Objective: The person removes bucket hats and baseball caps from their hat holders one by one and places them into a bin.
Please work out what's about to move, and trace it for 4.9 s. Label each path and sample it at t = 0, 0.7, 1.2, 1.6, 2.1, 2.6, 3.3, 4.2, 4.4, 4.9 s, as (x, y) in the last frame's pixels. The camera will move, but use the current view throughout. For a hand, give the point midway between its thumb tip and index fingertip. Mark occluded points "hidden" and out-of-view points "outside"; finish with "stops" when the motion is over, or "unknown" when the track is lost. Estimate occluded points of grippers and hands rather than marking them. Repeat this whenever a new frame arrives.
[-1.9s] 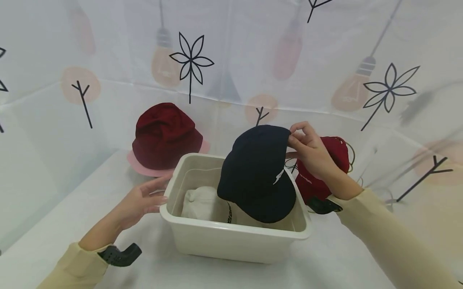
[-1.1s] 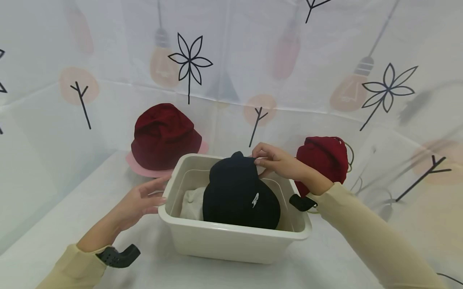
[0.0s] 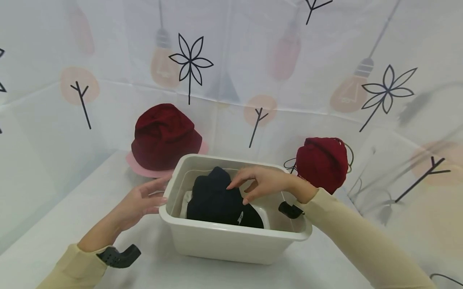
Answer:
navy baseball cap with white R logo: (219, 201) (209, 205) (208, 209) (211, 206) stops
right hand: (242, 197) (218, 207) (213, 216) (217, 206) (232, 204) (253, 211) (285, 214) (313, 198) (313, 197) (318, 192)

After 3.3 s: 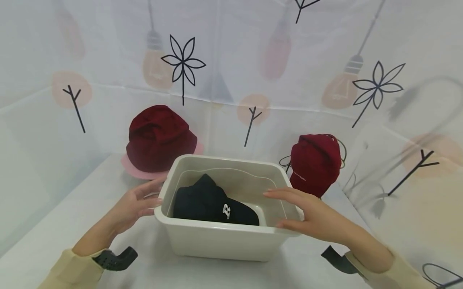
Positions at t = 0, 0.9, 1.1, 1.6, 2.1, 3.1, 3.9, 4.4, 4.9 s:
red Colorado baseball cap: (315, 165) (315, 165) (315, 165) (315, 165) (315, 165) (311, 164) (311, 164) (313, 162) (316, 154)
right hand: (278, 211) (306, 194) (306, 193) (312, 188) (316, 176) (325, 165) (336, 158) (345, 149) (353, 137)

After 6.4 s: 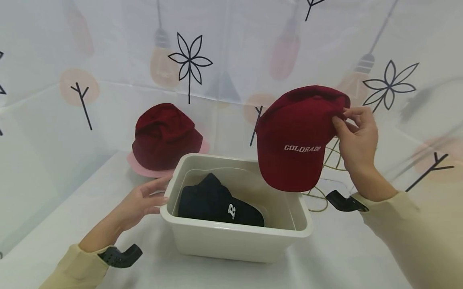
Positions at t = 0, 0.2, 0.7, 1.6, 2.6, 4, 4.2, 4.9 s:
red Colorado baseball cap: (299, 136) (290, 138) (267, 146) (238, 170) (220, 194) (215, 207) (218, 208) (227, 207)
right hand: (345, 115) (337, 118) (314, 124) (274, 142) (241, 168) (213, 208) (219, 212) (231, 203)

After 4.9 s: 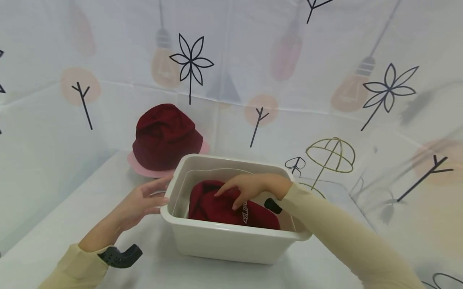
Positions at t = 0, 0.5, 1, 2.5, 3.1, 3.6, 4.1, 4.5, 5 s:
left hand: (178, 188) (179, 189) (178, 189) (177, 189) (175, 188) (162, 178) (162, 164) (157, 153) (148, 139)
right hand: (231, 204) (242, 187) (264, 193) (310, 201) stops

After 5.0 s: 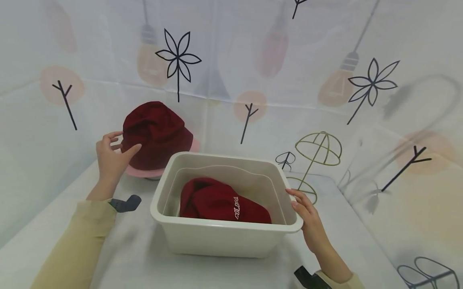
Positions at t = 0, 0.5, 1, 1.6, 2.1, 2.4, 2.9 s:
dark red bucket hat: (156, 136) (156, 136) (156, 135) (157, 135) (158, 128) (160, 123) (162, 107)
left hand: (135, 138) (134, 127) (135, 127) (134, 126) (134, 111) (136, 101) (137, 83)

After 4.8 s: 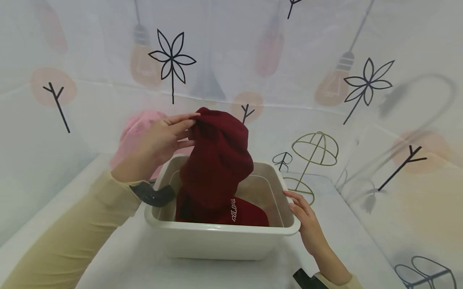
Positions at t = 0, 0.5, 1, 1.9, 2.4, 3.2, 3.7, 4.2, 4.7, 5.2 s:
dark red bucket hat: (217, 158) (232, 182) (237, 191) (245, 195) (247, 202) (242, 200) stops
left hand: (203, 118) (223, 148) (233, 164) (244, 206) (241, 218) (237, 192) (220, 175) (195, 169) (166, 153) (148, 145)

